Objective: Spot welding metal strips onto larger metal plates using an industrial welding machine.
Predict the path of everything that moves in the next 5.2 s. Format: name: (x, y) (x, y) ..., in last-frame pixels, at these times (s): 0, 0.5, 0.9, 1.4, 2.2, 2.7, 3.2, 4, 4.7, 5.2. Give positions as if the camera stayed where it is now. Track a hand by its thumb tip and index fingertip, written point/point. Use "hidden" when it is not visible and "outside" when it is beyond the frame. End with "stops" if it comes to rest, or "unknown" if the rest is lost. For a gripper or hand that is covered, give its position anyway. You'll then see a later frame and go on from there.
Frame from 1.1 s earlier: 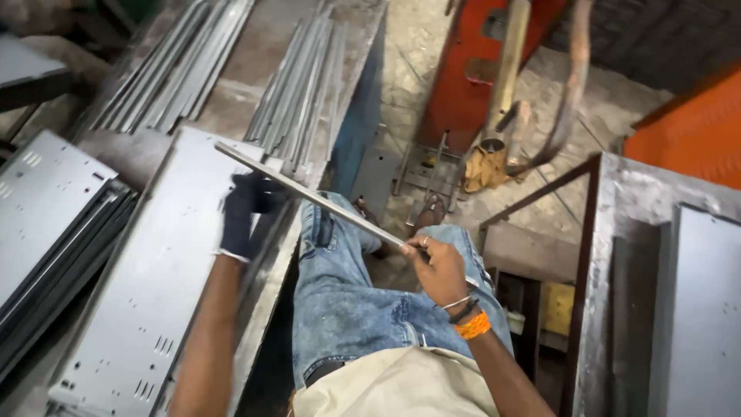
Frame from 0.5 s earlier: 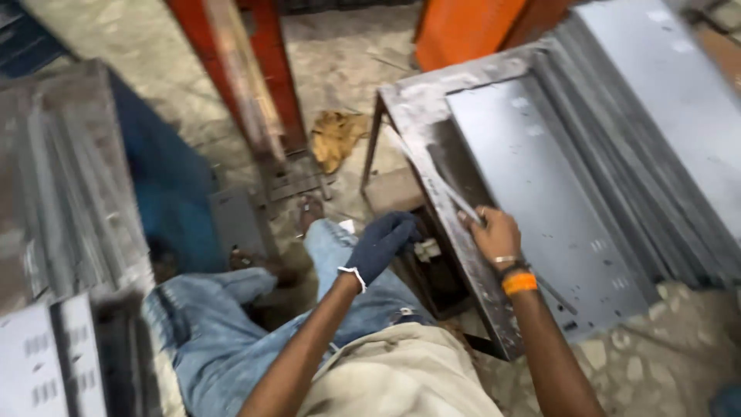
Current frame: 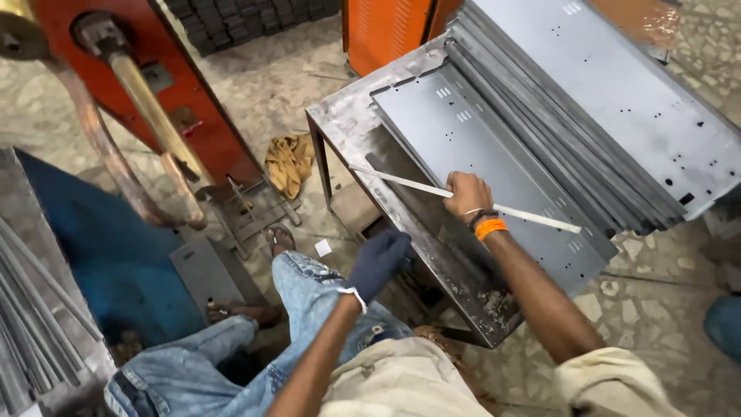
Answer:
narrow metal strip: (465, 200) (445, 166) (419, 138) (287, 155) (176, 160) (185, 130) (206, 132) (208, 129) (176, 133) (179, 136)
vented grey metal plate: (492, 180) (452, 212) (348, 201) (210, 226) (200, 212) (220, 210) (217, 212) (217, 210) (211, 209) (224, 209)
narrow metal strip: hidden hidden hidden hidden hidden hidden hidden hidden outside (105, 249)
left hand: (404, 242)/(410, 244) (456, 241)/(450, 230) (332, 250)/(325, 223) (182, 304)/(177, 274) (74, 267)/outside (37, 235)/(45, 230) outside (103, 307)/(93, 317) outside outside
right hand: (450, 194)/(452, 190) (429, 169)/(432, 174) (423, 166)/(410, 164) (281, 178)/(276, 161) (179, 164)/(181, 149) (181, 134)/(195, 125) (214, 136)/(219, 131) (216, 136)/(222, 126) (185, 135)/(191, 124) (188, 135)/(188, 124)

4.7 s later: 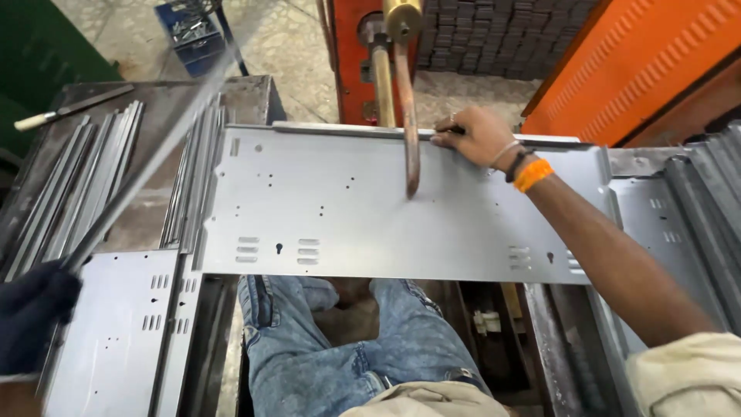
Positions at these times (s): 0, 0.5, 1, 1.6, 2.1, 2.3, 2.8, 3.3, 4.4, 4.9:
narrow metal strip: (426, 132) (422, 134) (434, 132) (411, 125) (409, 125) (409, 126) (413, 125) (414, 126) (415, 152) (421, 180)
vented grey metal plate: (411, 204) (416, 209) (423, 205) (414, 194) (417, 194) (415, 195) (416, 194) (415, 197) (405, 231) (414, 261)
narrow metal strip: (160, 156) (330, 193) (426, 141) (406, 131) (404, 132) (404, 133) (408, 132) (410, 133) (412, 156) (418, 184)
left hand: (78, 276)/(90, 259) (179, 211)/(180, 199) (301, 146)/(297, 138) (250, 142)/(254, 135) (258, 144)/(259, 136) (252, 140)/(250, 113) (268, 140)/(273, 128) (273, 147)/(278, 130) (266, 172)/(263, 169) (270, 202)/(266, 194)
right hand: (435, 139)/(439, 131) (431, 138)/(432, 128) (434, 136)/(430, 129) (431, 127)/(435, 122) (430, 127)/(431, 120) (431, 127)/(431, 120) (428, 127)/(430, 123) (428, 129)/(431, 126) (438, 158)/(460, 164) (446, 187)/(464, 188)

